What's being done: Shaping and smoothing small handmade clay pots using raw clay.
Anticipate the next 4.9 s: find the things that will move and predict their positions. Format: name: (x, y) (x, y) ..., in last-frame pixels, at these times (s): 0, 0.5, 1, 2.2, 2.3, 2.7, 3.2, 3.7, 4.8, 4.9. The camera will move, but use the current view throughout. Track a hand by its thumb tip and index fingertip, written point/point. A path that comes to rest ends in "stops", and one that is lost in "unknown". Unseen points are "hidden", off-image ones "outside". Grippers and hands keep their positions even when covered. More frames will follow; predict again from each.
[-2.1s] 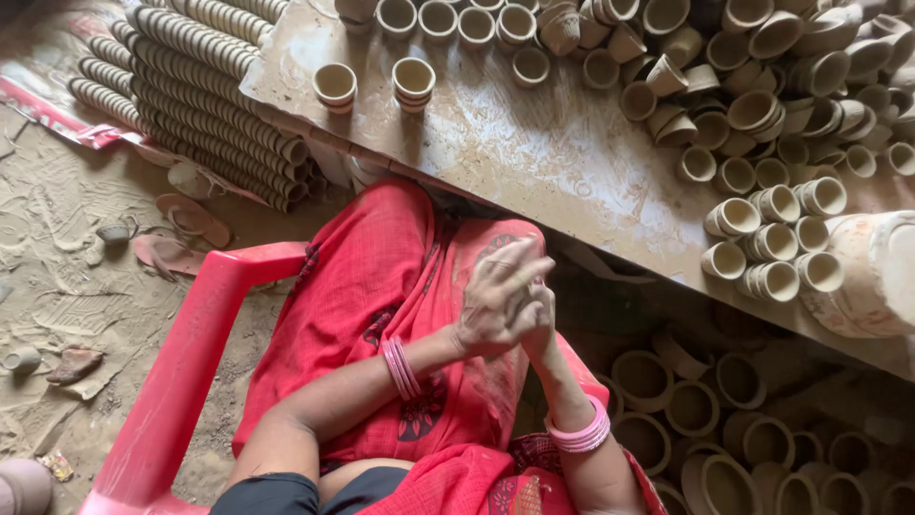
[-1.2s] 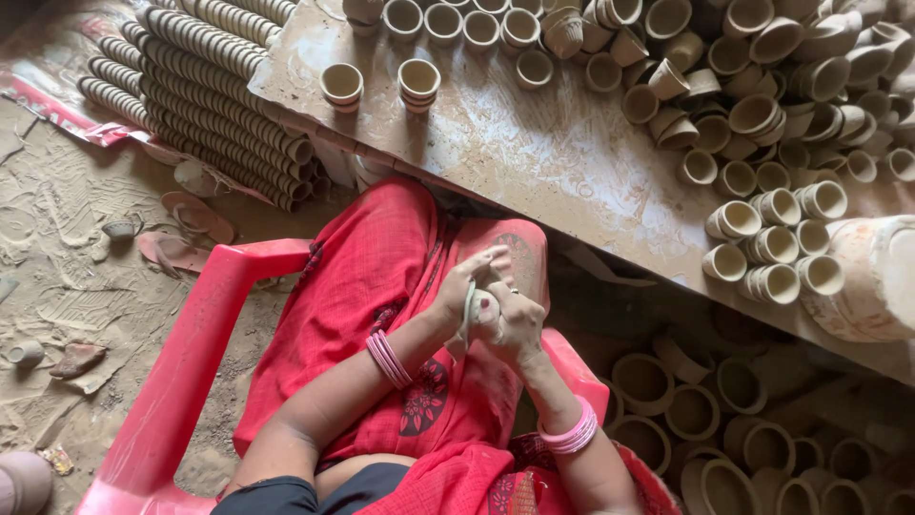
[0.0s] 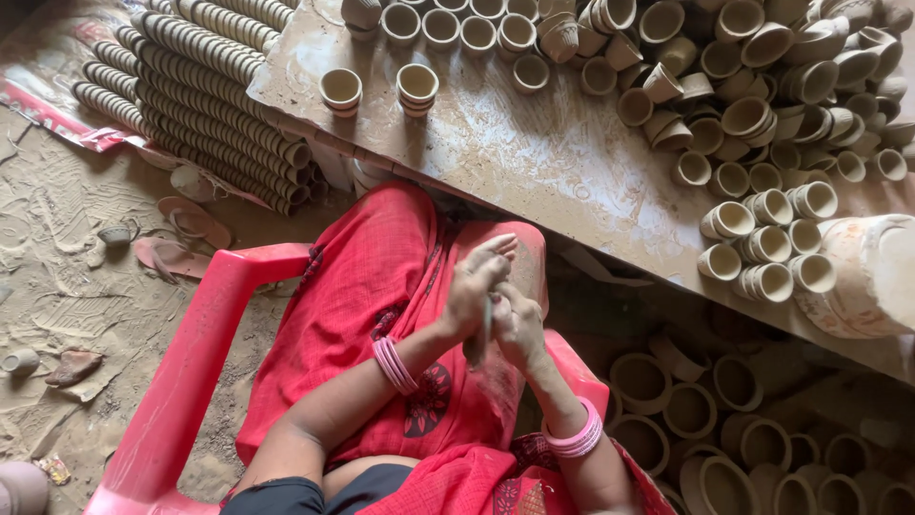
small unfired clay cup: (495, 298) (506, 283) (548, 265) (547, 282) (546, 282) (547, 281) (545, 286) (543, 285) (524, 301) (546, 285)
grey clay-coated smoothing pad: (482, 318) (494, 272) (483, 258) (462, 243) (466, 245) (458, 267) (471, 273) (474, 268) (498, 304) (473, 291)
left hand: (499, 261)/(510, 235) (495, 255)/(508, 233) (460, 244)/(484, 244) (458, 243)/(474, 221) (465, 247)/(480, 225) (492, 275)/(503, 245) (530, 303)/(538, 278) (525, 300)/(538, 281) (490, 314)/(518, 305) (464, 302)/(501, 286)
right hand: (500, 296)/(490, 294) (490, 293)/(513, 261) (502, 290)/(516, 260) (579, 261)/(532, 259) (579, 261)/(532, 259) (579, 263)/(534, 262) (570, 270)/(538, 268) (567, 273)/(540, 270) (548, 285)/(523, 283) (574, 277)/(549, 267)

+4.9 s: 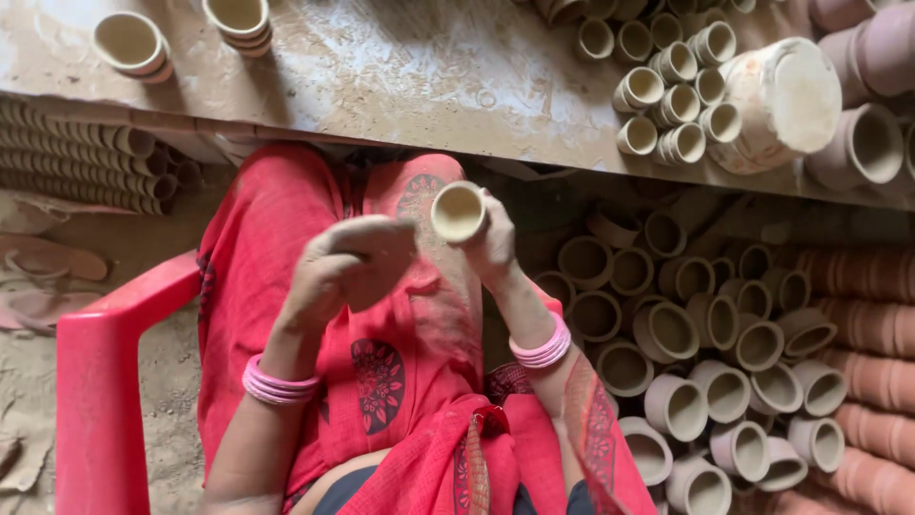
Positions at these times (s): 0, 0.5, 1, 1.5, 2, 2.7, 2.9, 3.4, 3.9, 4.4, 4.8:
small unfired clay cup: (459, 213) (469, 205) (473, 177) (475, 183) (377, 238) (380, 246) (378, 246) (357, 264) (381, 255) (380, 256) (377, 246)
grey clay-coated smoothing pad: (375, 259) (331, 239) (315, 241) (314, 239) (374, 271) (370, 240) (360, 237) (367, 231) (358, 238) (364, 224) (357, 237)
left hand: (369, 276)/(406, 242) (316, 237)/(325, 197) (299, 236)/(309, 189) (301, 236)/(311, 193) (337, 218)/(376, 202) (385, 238)/(369, 190) (361, 236)/(351, 190) (328, 218)/(374, 199) (368, 251)/(352, 194) (350, 243)/(353, 197) (363, 246)/(358, 200)
right hand: (486, 196)/(457, 192) (504, 188)/(471, 181) (514, 175)/(465, 177) (516, 179)/(460, 187) (396, 257)/(392, 244) (387, 269)/(378, 257) (387, 272)/(377, 264) (365, 298)/(358, 277) (388, 278)/(377, 264) (385, 283)/(376, 262) (387, 274)/(382, 262)

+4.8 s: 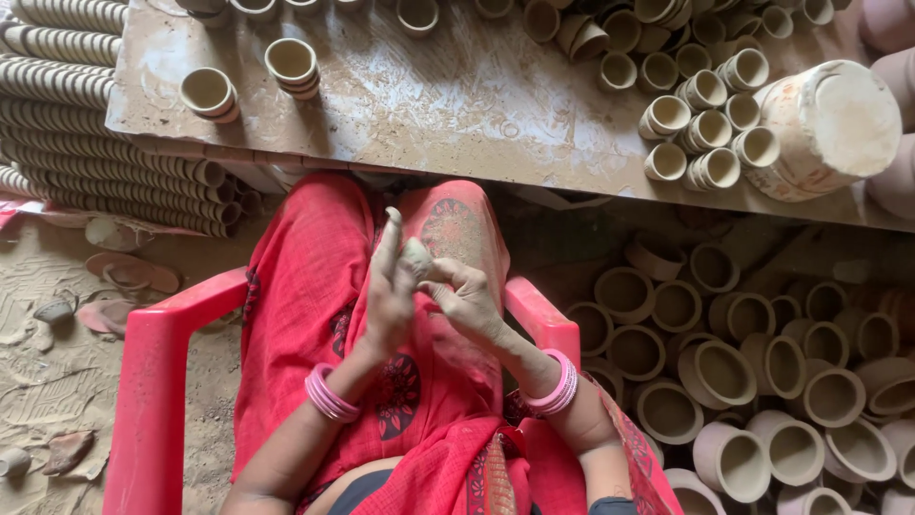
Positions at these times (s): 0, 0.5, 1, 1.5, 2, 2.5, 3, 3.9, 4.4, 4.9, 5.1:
small unfired clay cup: (415, 262) (431, 254) (412, 273) (410, 271) (429, 257) (438, 247) (463, 220) (453, 228) (448, 246) (451, 236) (444, 244)
grey clay-coated smoothing pad: (395, 250) (382, 258) (400, 240) (381, 236) (406, 237) (385, 242) (400, 250) (405, 242) (426, 238) (397, 263) (399, 256)
left hand: (398, 257)/(397, 220) (417, 266)/(400, 219) (384, 241)/(426, 244) (388, 246)/(385, 206) (420, 265)/(391, 218) (374, 233)/(379, 203) (455, 266)/(435, 215) (448, 270)/(440, 228) (440, 264)/(431, 223) (445, 266)/(432, 231) (432, 256)/(426, 222)
right hand: (422, 286)/(418, 276) (429, 276)/(422, 266) (414, 297)/(406, 283) (417, 295)/(405, 282) (432, 282)/(421, 264) (465, 249)/(441, 237) (480, 230)/(459, 223) (462, 246)/(453, 242) (454, 257)/(446, 245) stops

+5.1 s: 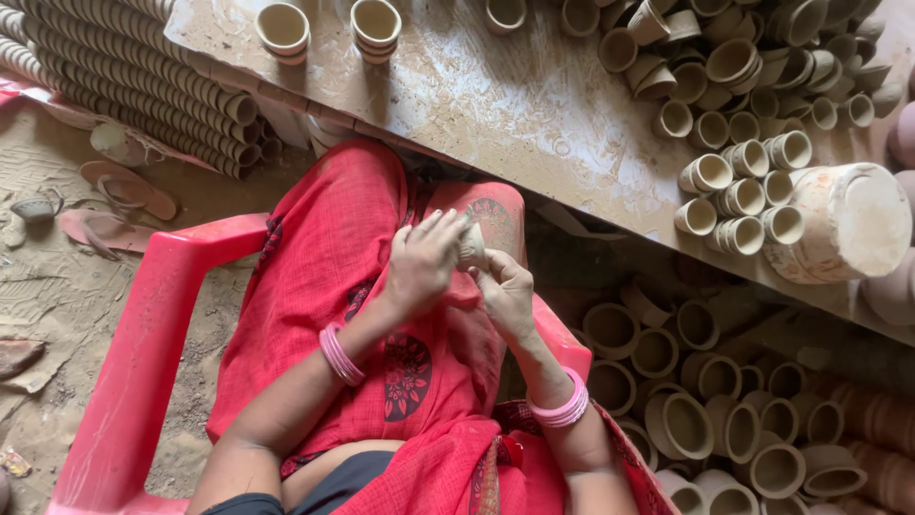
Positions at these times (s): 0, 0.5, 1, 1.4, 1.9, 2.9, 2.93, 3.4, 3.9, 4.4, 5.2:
small unfired clay cup: (470, 246) (474, 244) (457, 257) (442, 268) (449, 265) hidden hidden hidden hidden hidden (335, 215)
grey clay-coated smoothing pad: (428, 245) (444, 231) (409, 253) (455, 254) (445, 234) (431, 237) (426, 239) (458, 234) (457, 233) (456, 228) (349, 232)
left hand: (457, 255)/(463, 220) (446, 236)/(462, 207) (471, 261)/(471, 213) (433, 234)/(464, 233) (451, 255)/(459, 213) (481, 280)/(481, 232) (476, 274)/(477, 226) (468, 261)/(471, 212) (466, 262)/(463, 213) (458, 257)/(455, 204) (315, 188)/(344, 188)
right hand: (475, 263)/(471, 249) (471, 270)/(469, 256) (469, 279)/(461, 261) (449, 294)/(439, 277) (455, 288)/(444, 269) (472, 278)/(463, 255) (469, 281)/(459, 259) (468, 281)/(458, 266) (463, 279)/(461, 260) (453, 275)/(445, 257) (452, 262)/(456, 254)

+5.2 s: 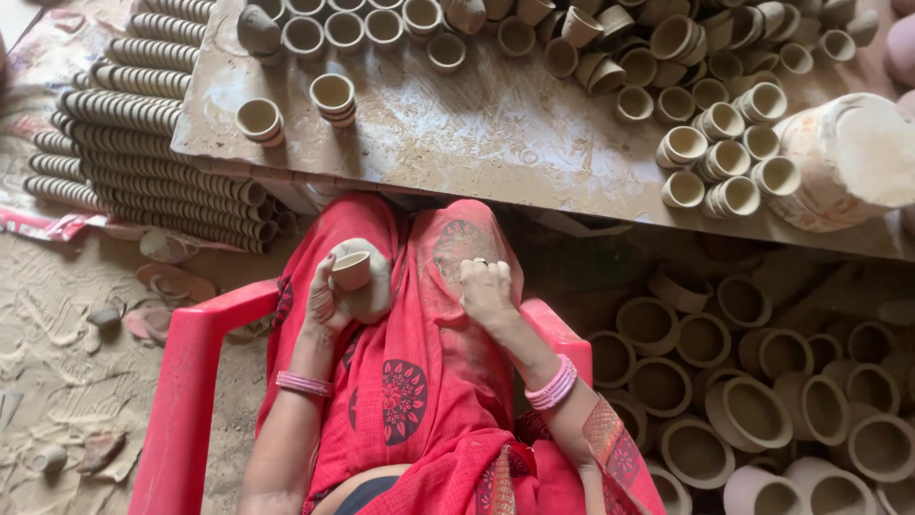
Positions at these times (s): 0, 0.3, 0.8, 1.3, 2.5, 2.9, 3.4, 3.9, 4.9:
small unfired clay cup: (350, 272) (348, 276) (350, 273) (337, 270) (371, 278) (403, 292) (421, 295) (429, 300) (448, 281)
grey clay-coated smoothing pad: (366, 283) (361, 288) (364, 287) (354, 285) (384, 291) (397, 278) (411, 269) (405, 270) (415, 295)
left hand: (328, 253)/(353, 247) (325, 261)/(354, 255) (324, 255)/(355, 252) (324, 252)/(354, 248) (346, 264)/(374, 256) (381, 273)/(408, 270) (386, 269)/(417, 257) (393, 277)/(409, 245) (411, 297)/(435, 285)
right hand: (465, 285)/(466, 277) (476, 280)/(483, 273) (460, 280)/(475, 280) (454, 281)/(474, 285) (432, 294)/(437, 266) (418, 320)/(412, 290) (430, 317)/(422, 310) (426, 320)/(418, 310) (445, 306)/(437, 293)

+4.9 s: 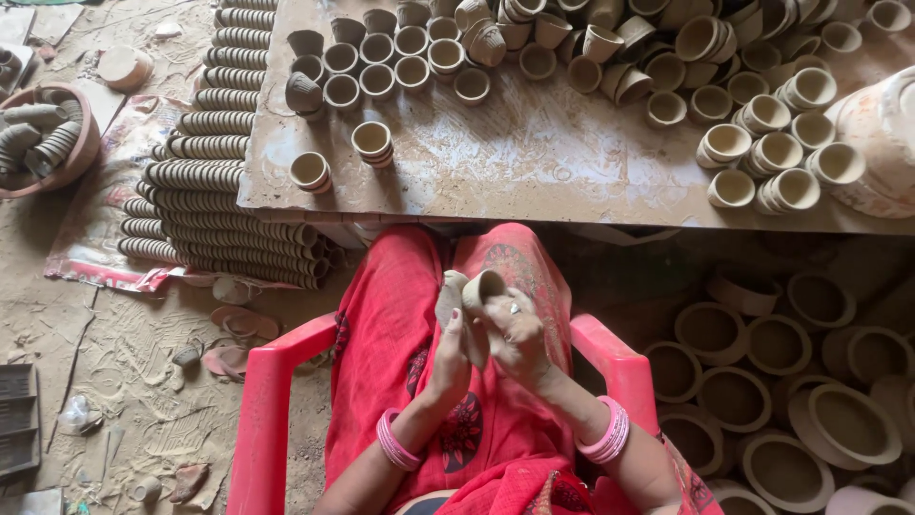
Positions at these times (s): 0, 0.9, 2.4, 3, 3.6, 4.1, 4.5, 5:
small unfired clay cup: (485, 293) (470, 309) (457, 325) (458, 330) (527, 269) (520, 266) (482, 289) (488, 288)
grey clay-coated smoothing pad: (457, 310) (443, 306) (450, 293) (451, 297) (440, 310) (436, 302) (461, 313) (455, 287)
left hand: (453, 313)/(476, 299) (443, 315)/(433, 274) (422, 290)/(477, 288) (411, 287)/(448, 266) (403, 294)/(431, 269) (437, 304)/(437, 266) (433, 288)/(469, 269) (461, 309)/(451, 273)
right hand: (485, 318)/(475, 307) (477, 331)/(469, 316) (473, 349)/(460, 344) (482, 342)/(473, 329) (556, 259)/(532, 253) (552, 255)/(529, 250) (502, 304)/(492, 293) (500, 307)/(488, 291)

